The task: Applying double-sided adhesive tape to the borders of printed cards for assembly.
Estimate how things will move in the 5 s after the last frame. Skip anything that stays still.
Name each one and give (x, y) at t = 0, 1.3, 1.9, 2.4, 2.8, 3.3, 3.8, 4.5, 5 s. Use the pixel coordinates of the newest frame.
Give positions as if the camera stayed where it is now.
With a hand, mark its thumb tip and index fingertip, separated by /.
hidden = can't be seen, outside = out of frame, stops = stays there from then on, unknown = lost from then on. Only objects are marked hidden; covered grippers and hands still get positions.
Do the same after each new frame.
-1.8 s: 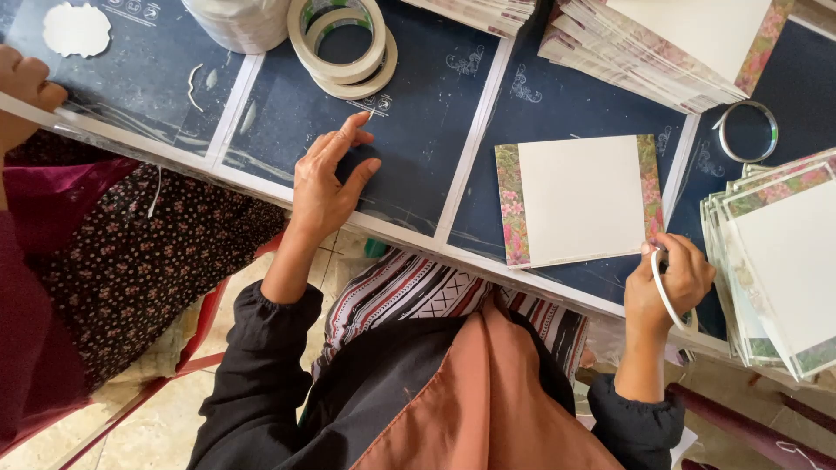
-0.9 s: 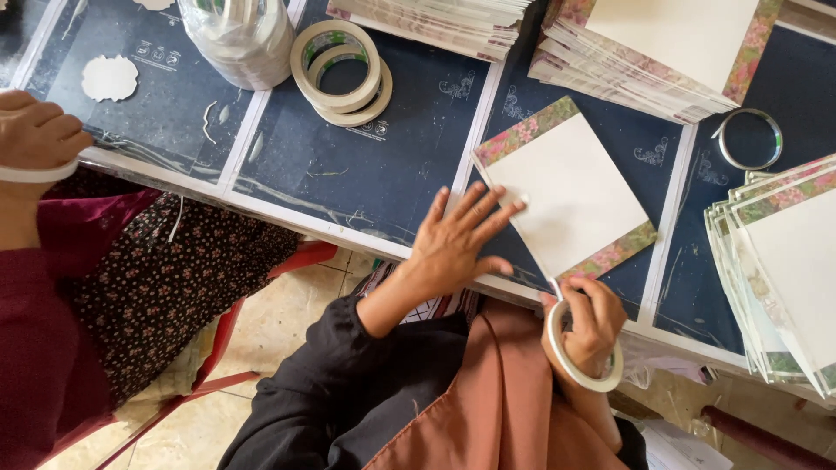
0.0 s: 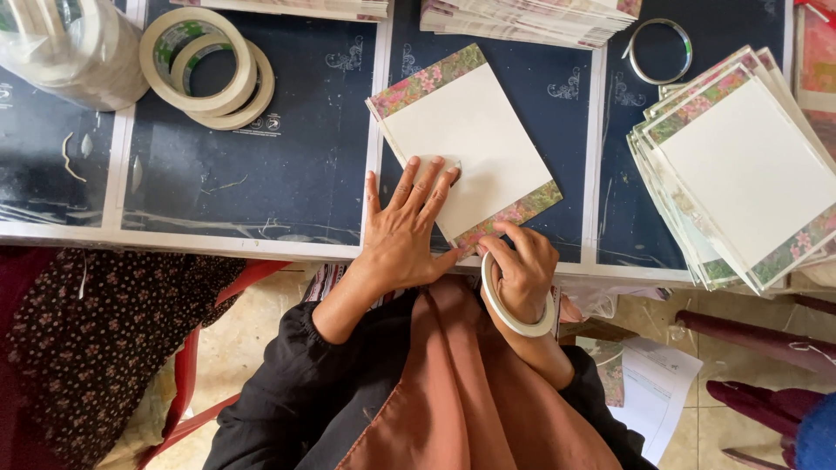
thin white double-sided tape roll: (517, 294) (514, 308) (549, 284) (610, 232) (524, 298) (520, 279) (608, 232) (591, 281) (576, 342)
white card with floral borders: (464, 150) (487, 156) (483, 165) (471, 171) (464, 143) (466, 143) (463, 143) (461, 147) (507, 219)
left hand: (459, 256)/(454, 169) (450, 260)/(443, 173) (442, 267)/(434, 169) (428, 268)/(425, 174) (413, 179)/(429, 122) (459, 248)/(463, 174) (467, 248)/(462, 177) (506, 239)/(541, 213) (480, 200)/(474, 133)
right hand: (484, 242)/(483, 239) (463, 263)/(467, 251) (493, 247)/(494, 237) (569, 195)/(573, 193) (467, 264)/(487, 247) (484, 235)/(479, 233) (564, 191)/(563, 190) (556, 231)/(554, 230) (528, 296)/(550, 264)

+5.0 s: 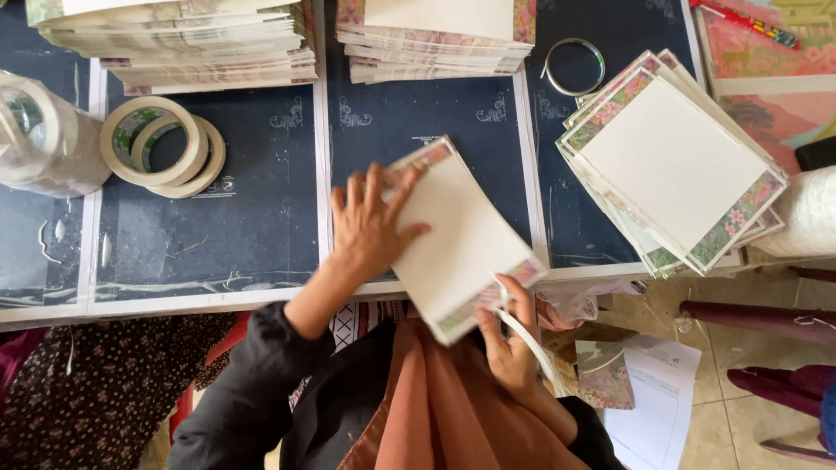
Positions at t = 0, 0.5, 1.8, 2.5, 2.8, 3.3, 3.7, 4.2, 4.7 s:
thin white double-sided tape roll: (533, 350) outside (440, 306) (572, 240) (556, 251) (468, 318) (473, 305) (491, 292) (535, 240)
white card with floral borders: (457, 240) (761, 178) (684, 161) stops
white card with floral borders: (438, 16) (454, 3) (434, 192) (432, 191) (429, 191) (401, 181) stops
left hand: (430, 226)/(414, 166) (401, 12)/outside (393, 252)/(391, 185) (396, 296)/(401, 196) (396, 292)/(403, 198) (421, 269)/(432, 222) (416, 285)/(426, 221) (424, 286)/(426, 220) (425, 285)/(429, 221)
right hand: (482, 311)/(499, 278) (823, 260)/outside (394, 286)/(387, 280) (517, 210)/(522, 209) (520, 213)/(522, 196) (407, 299)/(423, 276) (435, 272)/(430, 268) (444, 261)/(442, 257) (495, 207)/(496, 203)

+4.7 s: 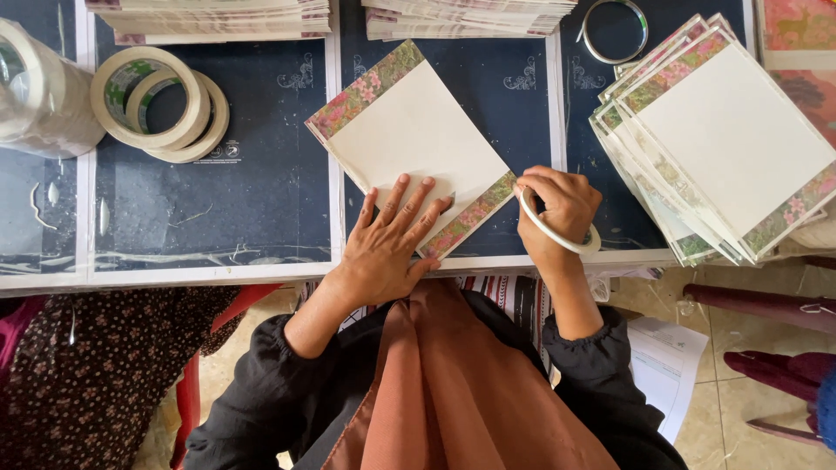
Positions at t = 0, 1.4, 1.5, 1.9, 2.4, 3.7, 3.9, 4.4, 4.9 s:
thin white double-sided tape roll: (558, 222) (571, 219) (592, 207) (561, 241) (484, 306) (562, 232) (550, 252) (521, 321) outside
white card with floral borders: (413, 151) (446, 163) (445, 162) (434, 140) (392, 159) (400, 159) (399, 160) (449, 207) outside
left hand: (440, 266)/(447, 198) (416, 262)/(391, 188) (417, 261)/(393, 189) (350, 202)/(357, 152) (411, 255)/(421, 184) (449, 244)/(485, 207) (461, 241)/(489, 204) (400, 198)/(370, 120) outside
right hand: (516, 186)/(518, 181) (522, 190)/(524, 192) (543, 171)/(545, 170) (517, 196)/(524, 198) (439, 261)/(436, 255) (514, 203)/(520, 192) (509, 212)/(507, 211) (479, 305)/(494, 263) outside

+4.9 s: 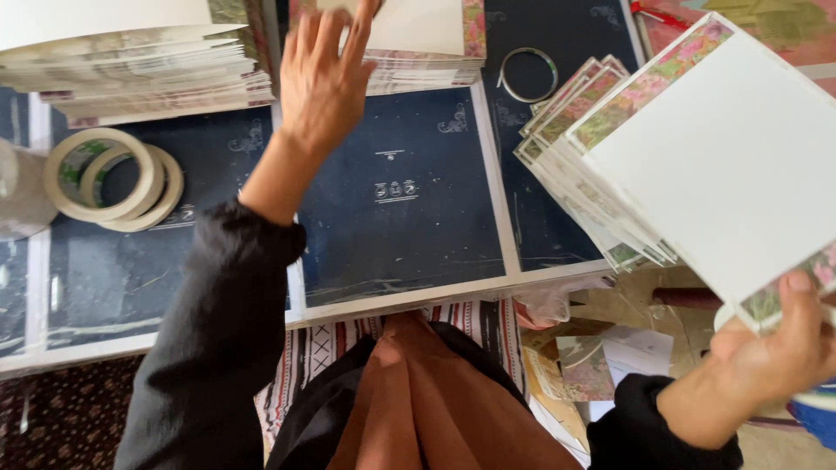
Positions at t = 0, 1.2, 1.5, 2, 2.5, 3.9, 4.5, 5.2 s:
thin white double-sided tape roll: (771, 333) (436, 311) (421, 316) (548, 255) (472, 309) (498, 271) (430, 329) (486, 273)
white card with floral borders: (731, 170) (642, 157) stops
white card with floral borders: (398, 23) (418, 205) (411, 209) (413, 209) (391, 183) (379, 185) (385, 211) (384, 205)
left hand: (371, 56)/outside (366, 266)/(370, 204) (379, 300)/(365, 208) (379, 304)/(374, 213) (329, 212)/(325, 161) (356, 278)/(368, 227) (365, 299)/(352, 233) (370, 294)/(350, 218)
right hand: (793, 280)/(826, 272) (389, 294)/(382, 289) (378, 294)/(375, 291) (496, 228)/(501, 228) (430, 277)/(434, 278) (458, 238)/(461, 231) (379, 302)/(381, 293) (433, 256)/(434, 255)

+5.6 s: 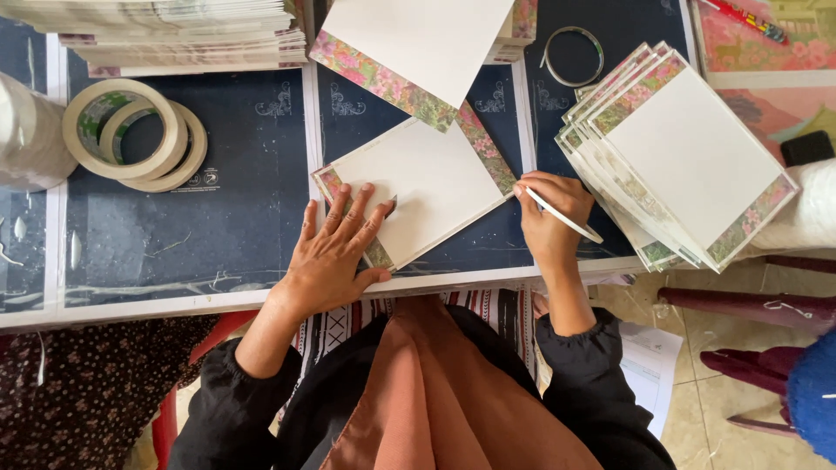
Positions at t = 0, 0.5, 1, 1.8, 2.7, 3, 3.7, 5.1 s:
thin white double-sided tape roll: (563, 214) (491, 310) (477, 316) (545, 233) (531, 331) (767, 393) (802, 299) (454, 309)
white card with floral borders: (415, 185) (401, 178) (399, 187) (400, 184) (428, 232) (574, 267) (693, 165) (693, 165)
white card with floral borders: (411, 42) (411, 42) (411, 42) (411, 42) (411, 42) (411, 42) (433, 105) (445, 203)
left hand: (393, 279)/(388, 204) (372, 216)/(382, 166) (414, 291)/(421, 215) (439, 264)/(474, 216) (474, 273)/(449, 195) (415, 121)/(312, 85) (366, 179)/(277, 122) (389, 251)/(377, 183)
right hand: (515, 185)/(518, 184) (432, 285)/(448, 264) (433, 273)/(432, 269) (495, 202)/(503, 202) (485, 299)/(504, 274) (684, 340)/(751, 338) (788, 242)/(835, 244) (407, 285)/(401, 282)

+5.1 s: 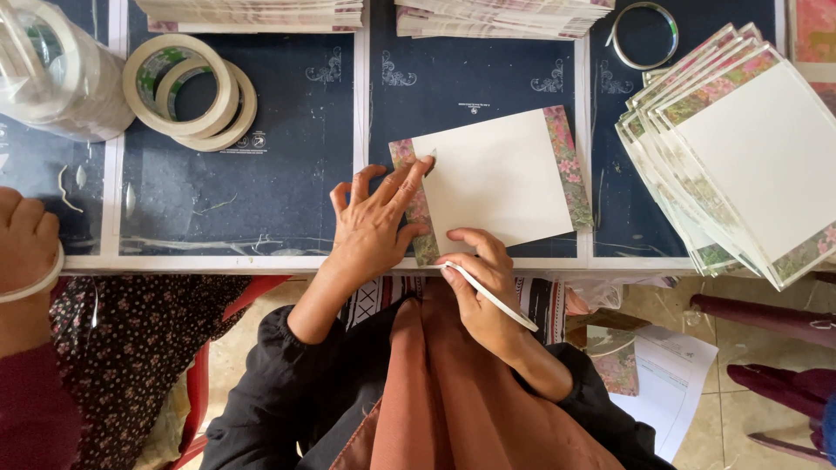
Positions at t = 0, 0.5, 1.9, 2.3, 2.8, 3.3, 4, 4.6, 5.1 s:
thin white double-sided tape roll: (491, 295) (492, 319) (524, 299) (588, 252) (555, 281) (501, 299) (617, 202) (499, 311) (507, 297)
white card with floral borders: (491, 185) (492, 188) (468, 155) (466, 153) (480, 139) (471, 165) (469, 164) (432, 152) (431, 154)
left hand: (428, 230)/(424, 159) (435, 278)/(427, 169) (468, 260)/(480, 189) (477, 263)/(480, 191) (397, 202)/(406, 143) (433, 267)/(428, 185) (447, 264)/(431, 187) (453, 244)/(472, 196) (456, 261)/(460, 192)
right hand: (446, 267)/(439, 263) (433, 274)/(457, 253) (483, 252)/(484, 246) (545, 218)/(545, 216) (508, 240)/(516, 237) (453, 258)/(455, 254) (567, 168)/(569, 165) (433, 284)/(460, 268) (477, 242)/(466, 244)

